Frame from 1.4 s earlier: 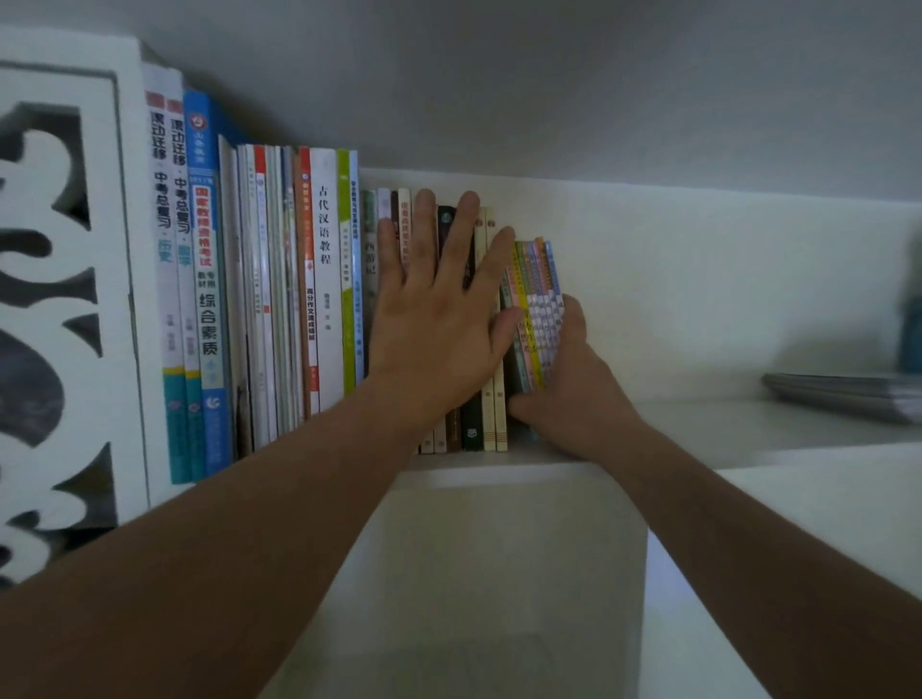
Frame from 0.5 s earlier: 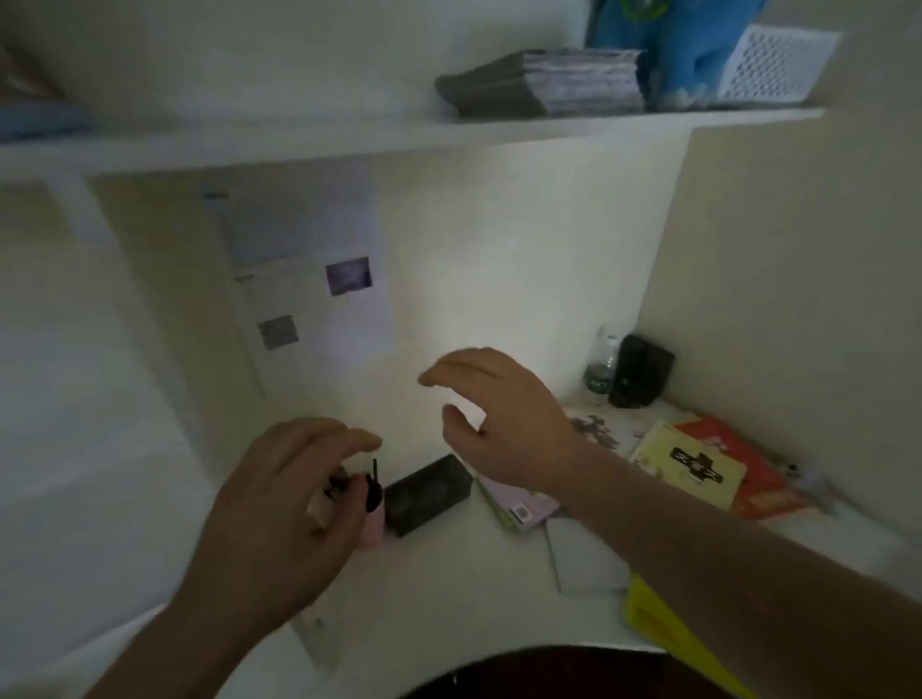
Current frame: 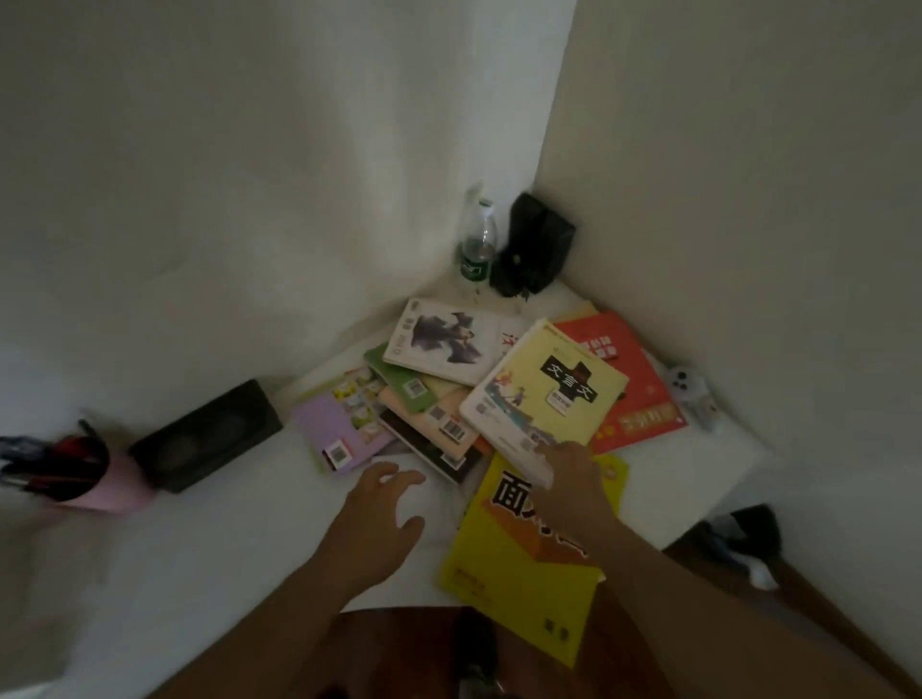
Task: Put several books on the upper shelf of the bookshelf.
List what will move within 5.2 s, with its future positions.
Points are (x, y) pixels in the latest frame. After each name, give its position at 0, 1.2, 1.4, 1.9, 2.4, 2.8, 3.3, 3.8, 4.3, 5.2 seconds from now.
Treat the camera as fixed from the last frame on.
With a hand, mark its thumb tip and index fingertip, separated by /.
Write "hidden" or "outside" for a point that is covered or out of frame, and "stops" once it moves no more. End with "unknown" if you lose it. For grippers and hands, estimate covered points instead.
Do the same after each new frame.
yellow 文言文 study book: (547, 399) (552, 487) (553, 487) (539, 469) (556, 417) (581, 369) (633, 392) (665, 412) (628, 462) (359, 409)
white 读者 magazine: (452, 342) (452, 342) (466, 342) (489, 365) (528, 531) (554, 495) (600, 427) (573, 438) (541, 482) (438, 458)
left hand: (423, 515)/(425, 473) (460, 377)/(466, 369) (469, 391)/(485, 342) (517, 375)/(502, 387) (479, 454)/(487, 432) (535, 445)/(521, 420) (558, 416)/(563, 390) (540, 439)/(539, 439) (511, 466)/(518, 467) (418, 469)/(406, 455)
right hand: (535, 491)/(539, 454) (566, 537)/(577, 527) (570, 539)/(577, 527) (556, 515)/(561, 508) (544, 521)/(549, 504) (584, 472)/(586, 456) (610, 448)/(620, 427) (585, 463)/(600, 457) (567, 497)/(575, 483) (475, 456)/(470, 443)

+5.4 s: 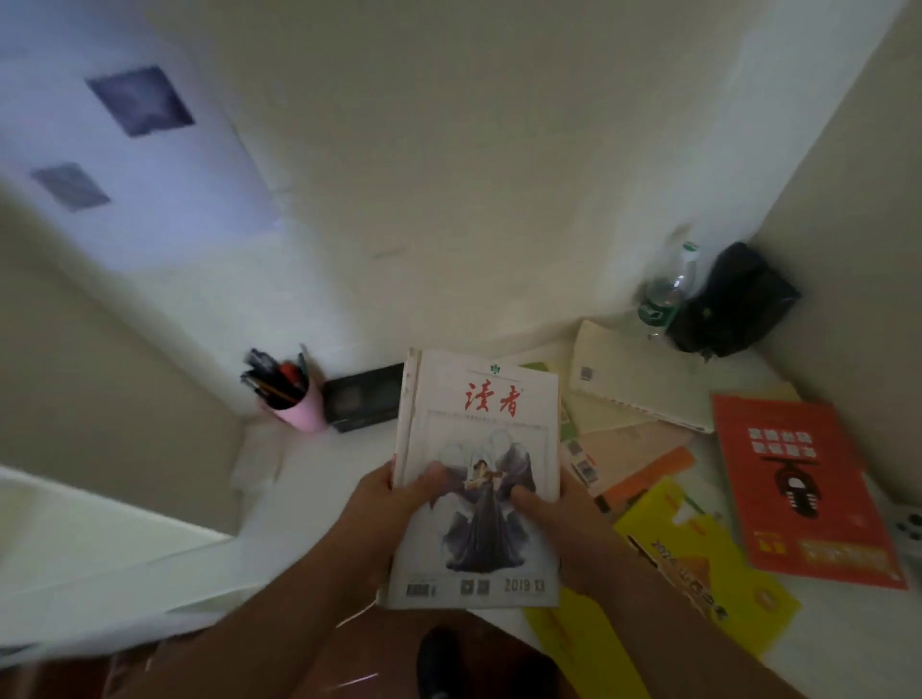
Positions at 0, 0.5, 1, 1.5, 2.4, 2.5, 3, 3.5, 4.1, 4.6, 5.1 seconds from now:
yellow 文言文 study book: (406, 418) (96, 506) outside hidden hidden hidden hidden hidden hidden hidden hidden
white 读者 magazine: (480, 483) (211, 563) outside hidden hidden hidden hidden hidden hidden hidden hidden
left hand: (444, 465)/(449, 470) (59, 575)/(150, 564) outside unknown
right hand: (509, 491)/(511, 464) (257, 557)/(285, 499) outside unknown

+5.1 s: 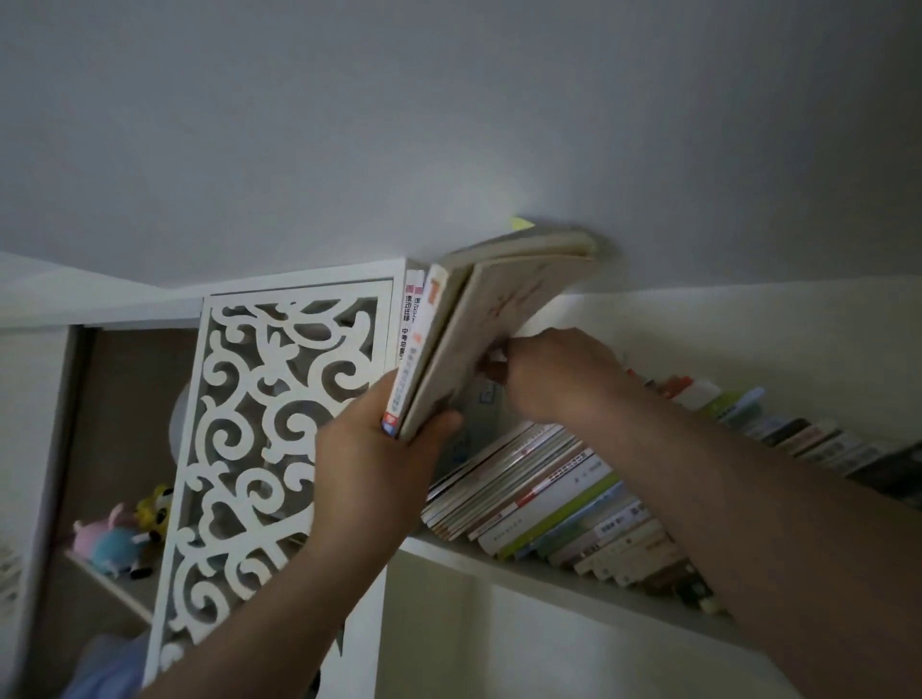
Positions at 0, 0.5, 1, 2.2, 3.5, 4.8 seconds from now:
yellow 文言文 study book: (421, 346) (494, 369) (503, 380) (432, 346) hidden (425, 404)
white 读者 magazine: (483, 324) (525, 378) (530, 383) (463, 363) hidden (435, 404)
set of thin colorful books: hidden hidden hidden hidden outside (776, 481)
row of assorted books: (634, 497) (634, 497) (634, 497) (634, 497) (709, 487) (551, 415)
left hand: (448, 415)/(427, 387) (486, 381)/(495, 383) (486, 385)/(505, 376) (488, 446)/(471, 382) (809, 364)/(830, 326) (756, 485)/(741, 403)
right hand: (518, 379)/(525, 382) (496, 287)/(538, 250) (514, 330)/(513, 325) (506, 359)/(504, 290) outside (750, 528)/(803, 506)

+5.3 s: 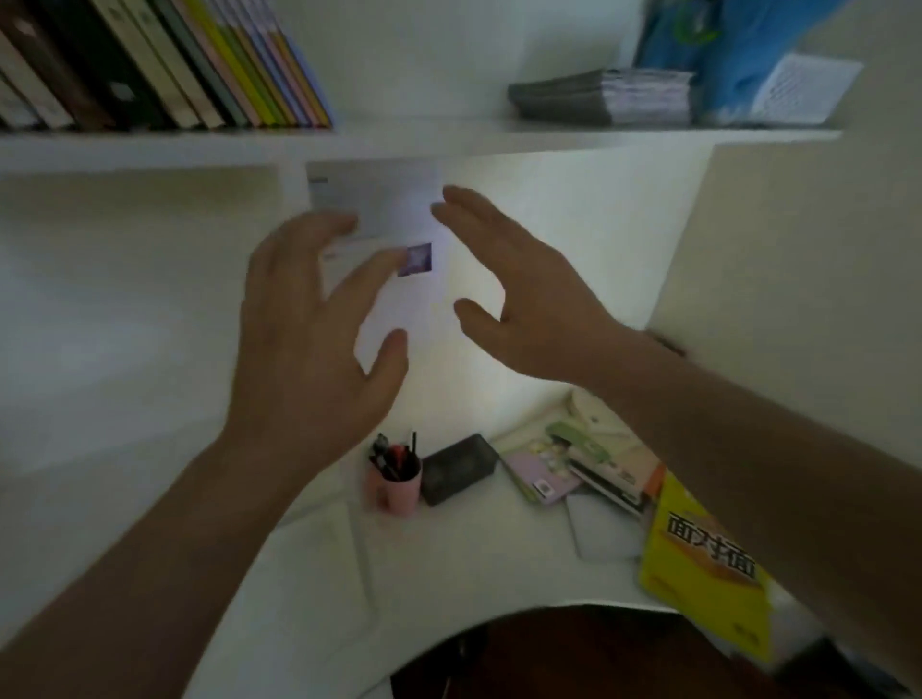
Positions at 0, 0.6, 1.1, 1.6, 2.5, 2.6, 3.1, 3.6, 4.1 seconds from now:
cream 教育学基础 textbook: (605, 418) (605, 418) (605, 418) (614, 429) (650, 471) (656, 477) (677, 515) (686, 517) (683, 469)
cream and green 朝花夕拾 book: (591, 437) (591, 437) (591, 437) (591, 437) (591, 437) (591, 437) (604, 432) (668, 409) (708, 503)
left hand: (391, 326)/(386, 254) (619, 454)/(613, 437) (636, 447)/(628, 420) (641, 442)/(627, 419) (646, 429)/(659, 424) (643, 436)/(658, 432) (615, 467)/(602, 432) (650, 411)/(653, 406) (672, 510)/(656, 483)
right hand: (464, 299)/(450, 211) (665, 472)/(658, 449) (656, 486)/(665, 460) (676, 485)/(670, 462) (676, 441)/(668, 447) (687, 455)/(677, 459) (707, 500)/(709, 492) (710, 453)/(699, 452) (731, 510)/(729, 499)

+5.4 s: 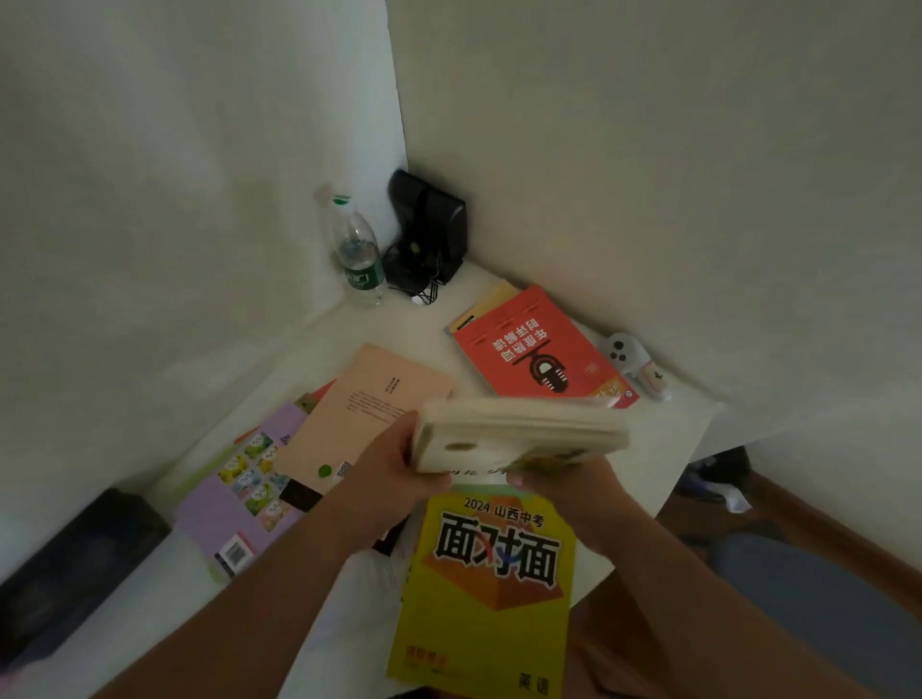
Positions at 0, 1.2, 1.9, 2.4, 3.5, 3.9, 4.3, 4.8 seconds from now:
cream and green 朝花夕拾 book: (519, 444) outside hidden hidden hidden hidden hidden hidden
left hand: (454, 480)/(456, 432) outside/(35, 682) unknown
right hand: (510, 486)/(513, 446) outside/(200, 632) unknown

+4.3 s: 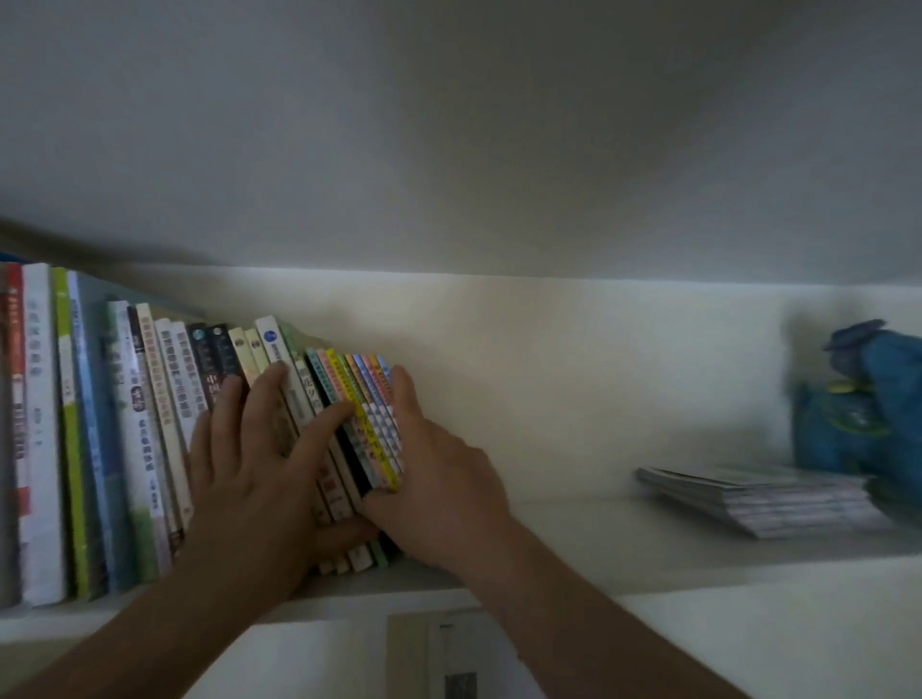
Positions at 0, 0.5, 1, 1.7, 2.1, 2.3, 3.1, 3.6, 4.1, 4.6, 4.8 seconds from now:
cream 教育学基础 textbook: (314, 440) (299, 441) (300, 441) (320, 451) (319, 447) (279, 444) (261, 449) (270, 464) (275, 393) (143, 365) outside
cream and green 朝花夕拾 book: (333, 440) (316, 440) (317, 442) (333, 449) (330, 447) (294, 443) (276, 448) (287, 463) (291, 424) (226, 444) outside
set of thin colorful books: (367, 432) (362, 438) (362, 445) (327, 439) (342, 436) (306, 432) (311, 440) (335, 433) (347, 426) (408, 442) (388, 474)
row of assorted books: (122, 440) (122, 440) (122, 440) (73, 465) (74, 453) (41, 440) outside outside stops
left hand: (378, 524)/(336, 413) (351, 547)/(320, 399) (306, 559)/(300, 470) (263, 334)/(270, 310) (288, 356)/(269, 311) (287, 331)/(273, 301) (250, 359)/(263, 316) (294, 338)/(290, 300) (310, 417)/(262, 314) (208, 427)/(175, 388) outside
right hand: (363, 492)/(397, 360) (343, 546)/(363, 448) (346, 531)/(404, 507) (286, 501)/(349, 395) (297, 488)/(333, 423) (234, 490)/(297, 414) (287, 479)/(330, 406) (293, 500)/(399, 388) (304, 499)/(362, 424) (384, 488)/(457, 372) (357, 396)/(440, 301)

